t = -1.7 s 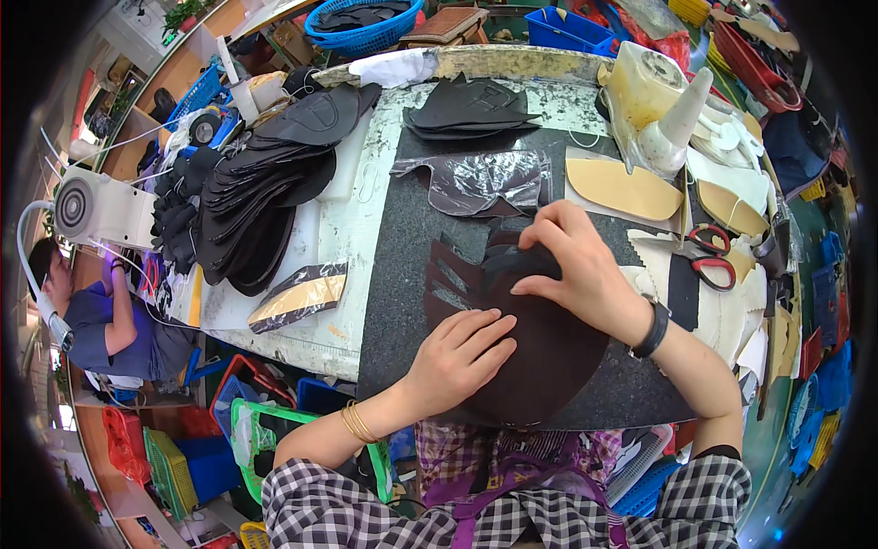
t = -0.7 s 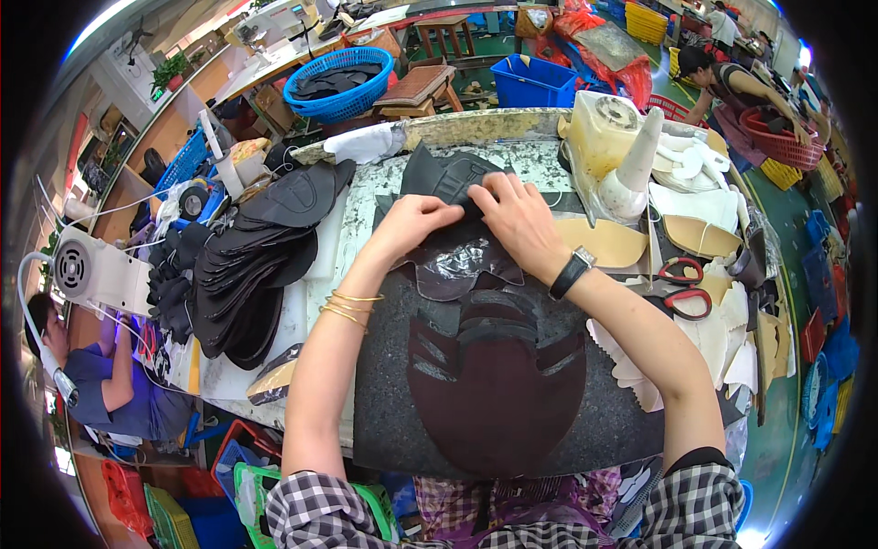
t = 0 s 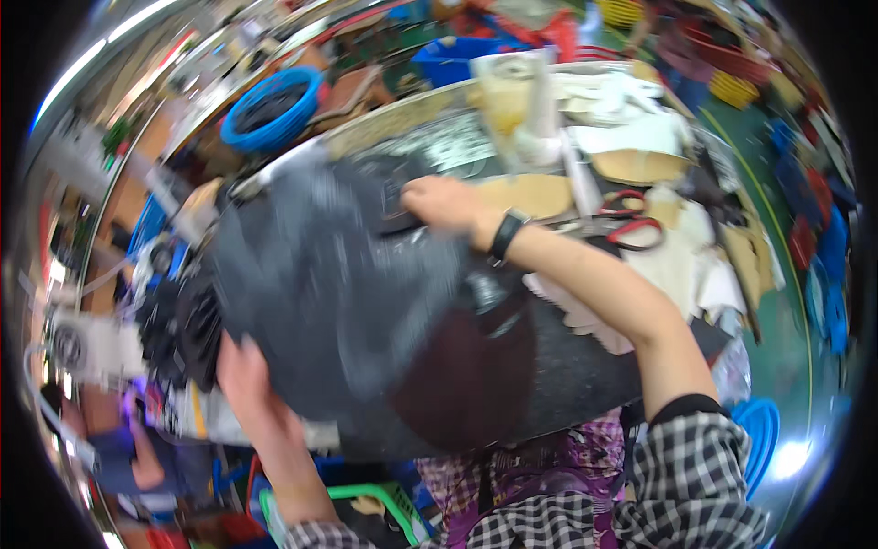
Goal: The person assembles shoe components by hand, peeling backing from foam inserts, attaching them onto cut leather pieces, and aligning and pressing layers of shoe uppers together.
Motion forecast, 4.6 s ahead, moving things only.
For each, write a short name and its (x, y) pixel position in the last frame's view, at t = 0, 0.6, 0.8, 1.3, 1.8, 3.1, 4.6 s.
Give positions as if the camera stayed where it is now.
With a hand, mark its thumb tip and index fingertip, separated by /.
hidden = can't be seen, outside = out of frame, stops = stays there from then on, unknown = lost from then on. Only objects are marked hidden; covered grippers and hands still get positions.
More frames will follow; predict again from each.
black shoe upper: (329, 288) (424, 356) (418, 348) stops
white serrated foam insert: hidden hidden hidden (535, 310) (453, 379) (450, 406) (417, 435)
dark brown fabric lining: (366, 260) (366, 260) (366, 260) (366, 260) (366, 260) (366, 260) (355, 378)
left hand: (246, 345)/(243, 309) (459, 435)/(451, 416) (456, 430)/(452, 414) (451, 410)/(471, 395) (436, 423)/(453, 411) (405, 399)/(398, 407) (326, 418)/(358, 406)
right hand: (425, 218)/(413, 209) (653, 256)/(660, 254) (649, 258)/(658, 253) (603, 314)/(572, 287) (512, 397)/(462, 389) (498, 384)/(503, 368) (353, 283)/(350, 284)

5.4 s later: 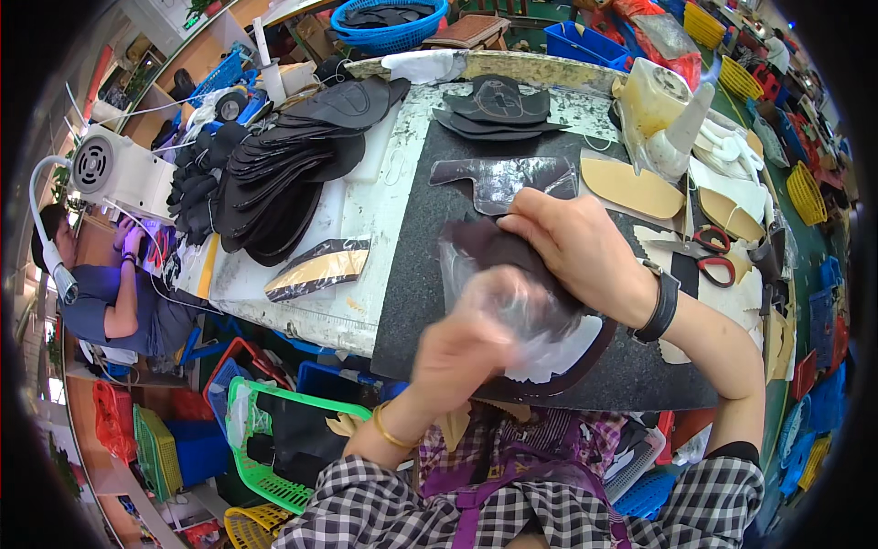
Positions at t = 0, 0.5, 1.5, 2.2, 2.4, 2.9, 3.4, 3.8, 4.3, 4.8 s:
black shoe upper with brown stitching: (497, 100) (497, 100) (497, 100) (497, 100) (497, 100) (497, 100) (497, 100) (497, 100) (484, 79) (526, 296)
dark brown fabric lining: (505, 268) (547, 295) (524, 323) (527, 335) (530, 330) (527, 326) (515, 329) (529, 316) (536, 308) hidden
left hand: (497, 327)/(517, 327) (494, 417)/(558, 409) (425, 305)/(498, 286) (464, 272)/(462, 278) (463, 259)/(457, 272) (511, 346)/(509, 315) (553, 404)/(554, 358) (522, 213)/(528, 205) (463, 113)/(463, 93) (513, 400)/(506, 355)
right hand: (510, 224)/(524, 223) (542, 362)/(562, 345) (637, 290)/(631, 282) (597, 310)/(594, 313) (595, 301)/(594, 306) (584, 304)/(584, 302) (591, 313)/(593, 303) (576, 318)/(572, 288) (620, 316)/(621, 298) (694, 308)/(717, 298)

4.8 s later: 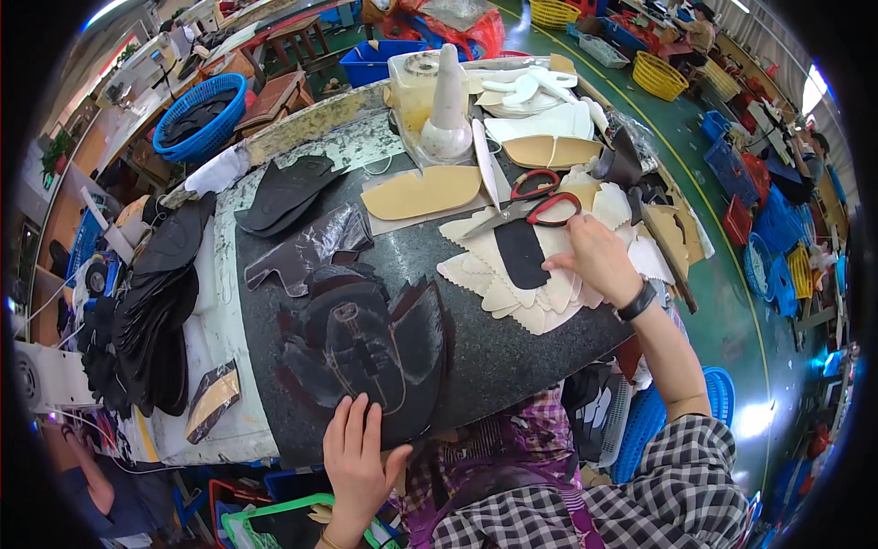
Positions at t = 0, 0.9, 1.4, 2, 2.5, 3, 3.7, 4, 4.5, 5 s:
white serrated foam insert: hidden (410, 400) (357, 484) (409, 465) (354, 431) (358, 396) (364, 405) (301, 412) stops
dark brown fabric lining: (310, 250) (310, 250) (310, 250) (310, 250) (310, 250) (310, 250) (305, 258) (307, 257) (339, 321) (266, 412)
left hand: (408, 444)/(375, 411) (409, 419)/(419, 422) (401, 420)/(415, 416) (358, 477)/(373, 479) (374, 509)/(380, 451) (359, 385)/(352, 401) (371, 419)/(392, 393) (320, 390)/(316, 359) (276, 397)/(316, 367) (251, 428)/(267, 431)
right hand: (553, 260)/(574, 236) (474, 333)/(470, 320) (423, 424)/(376, 409) (497, 438)/(492, 426) (448, 391)/(439, 373) (440, 363)/(453, 344) (337, 271)/(336, 257) (290, 241)/(290, 235) (285, 251)/(292, 259) (317, 328)/(283, 295)

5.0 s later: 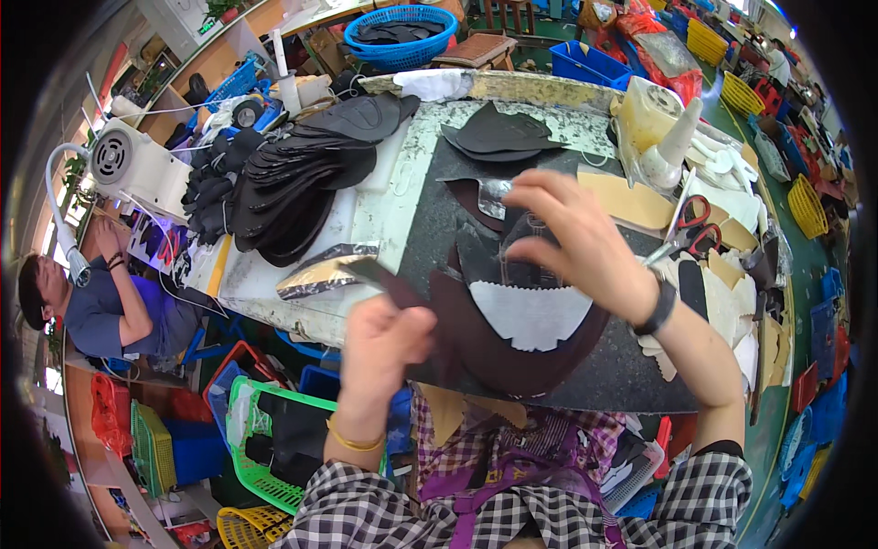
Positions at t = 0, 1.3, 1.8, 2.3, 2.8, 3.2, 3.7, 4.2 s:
dark brown fabric lining: (405, 302) (523, 335) (531, 346) (520, 339) (502, 305) (535, 328) (524, 339) (538, 375)
left hand: (418, 305)/(425, 317) (465, 353)/(555, 352) (449, 333)/(502, 295) (444, 330)/(499, 298) (449, 292)/(489, 240) (527, 385)/(564, 357) (509, 402)/(560, 380) (525, 385)/(582, 349)
right hand: (525, 253)/(518, 208) (527, 396)/(518, 378) (585, 335)/(552, 300) (578, 294)/(553, 270) (575, 286)/(554, 257) (610, 288)/(604, 272) (583, 284)/(584, 277) (601, 356)/(586, 310)

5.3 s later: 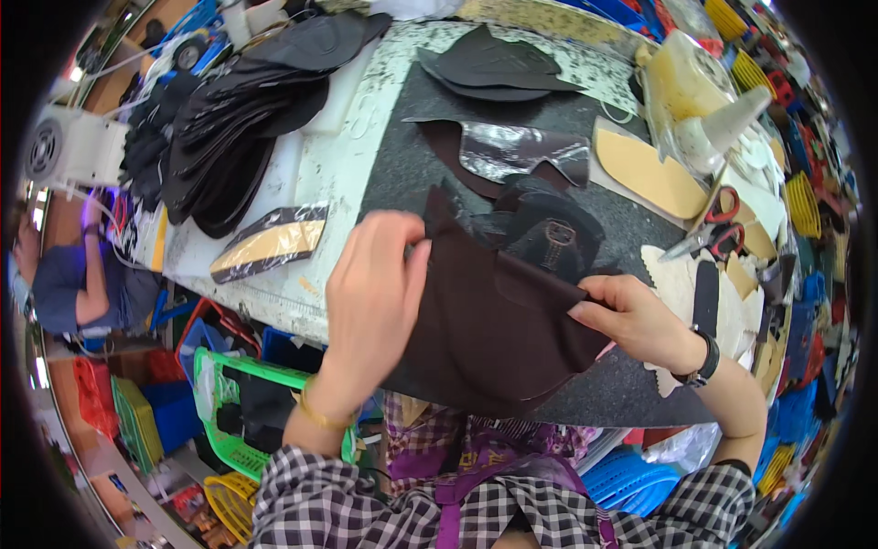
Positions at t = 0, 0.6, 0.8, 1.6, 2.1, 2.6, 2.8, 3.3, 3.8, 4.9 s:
black shoe upper with glue streaks: (497, 63) (497, 63) (497, 63) (495, 57) (460, 288) (220, 248) (272, 217) (336, 136) stops
dark brown fabric lining: (502, 321) (485, 320) (478, 319) (501, 309) (501, 309) (501, 309) (501, 309) (518, 320) (508, 332) (512, 327)
left hand: (438, 271)/(420, 252) (508, 383)/(516, 378) (509, 391)/(512, 386) (471, 68)/(466, 64) (364, 343)/(376, 305) (202, 361)/(204, 334) (232, 309)/(233, 265) (506, 240)/(506, 227) (495, 242)/(505, 235) (476, 335)/(490, 308)
right hand: (571, 311)/(573, 318) (585, 309)/(588, 314) (583, 309)/(588, 308) (519, 100)/(515, 87) (603, 237)/(608, 217) (681, 301)/(703, 270) (604, 288)/(614, 269) (547, 219)/(536, 207) (542, 226)/(529, 189) (538, 261)/(546, 237)

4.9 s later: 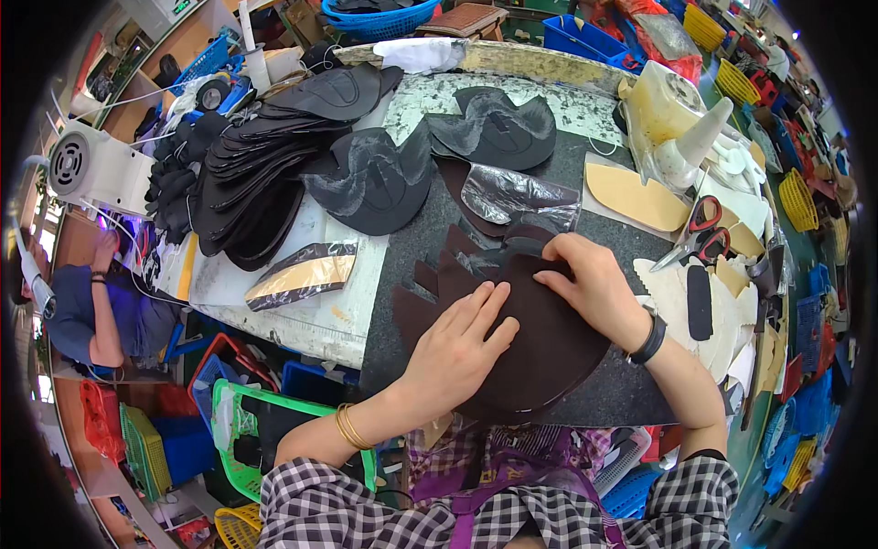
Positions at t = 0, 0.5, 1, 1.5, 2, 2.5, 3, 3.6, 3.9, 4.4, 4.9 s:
black shoe upper with glue streaks: (373, 180) (373, 180) (508, 241) (514, 310) (513, 296) stops
white serrated foam insert: hidden hidden hidden (701, 298) (573, 349) (545, 337) (514, 448) (508, 499) (521, 361) (509, 368) (519, 367)
dark brown fabric lining: (528, 336) (501, 336) (501, 336) hidden hidden hidden hidden hidden hidden hidden hidden
small black oval strip: (700, 302) (700, 302) (693, 274) hidden hidden hidden hidden hidden hidden hidden hidden
left hand: (498, 346)/(509, 320) (440, 274)/(442, 251) (456, 331)/(485, 293) (517, 402)/(516, 362) (555, 365)/(562, 372) (521, 368)/(534, 370) (539, 393)/(541, 403) (415, 440)/(429, 427) (475, 331)/(456, 335) (468, 341)/(442, 337) (479, 356)/(472, 333)
right hand: (547, 279)/(552, 258) (517, 336)/(514, 276) (690, 289)/(696, 287) (696, 296)/(698, 295) (608, 375)/(591, 346) (586, 367)/(559, 333) (551, 401)/(537, 369) (586, 468)/(595, 455) (575, 355)/(590, 343) (564, 362)/(582, 343) (519, 315)/(518, 304)

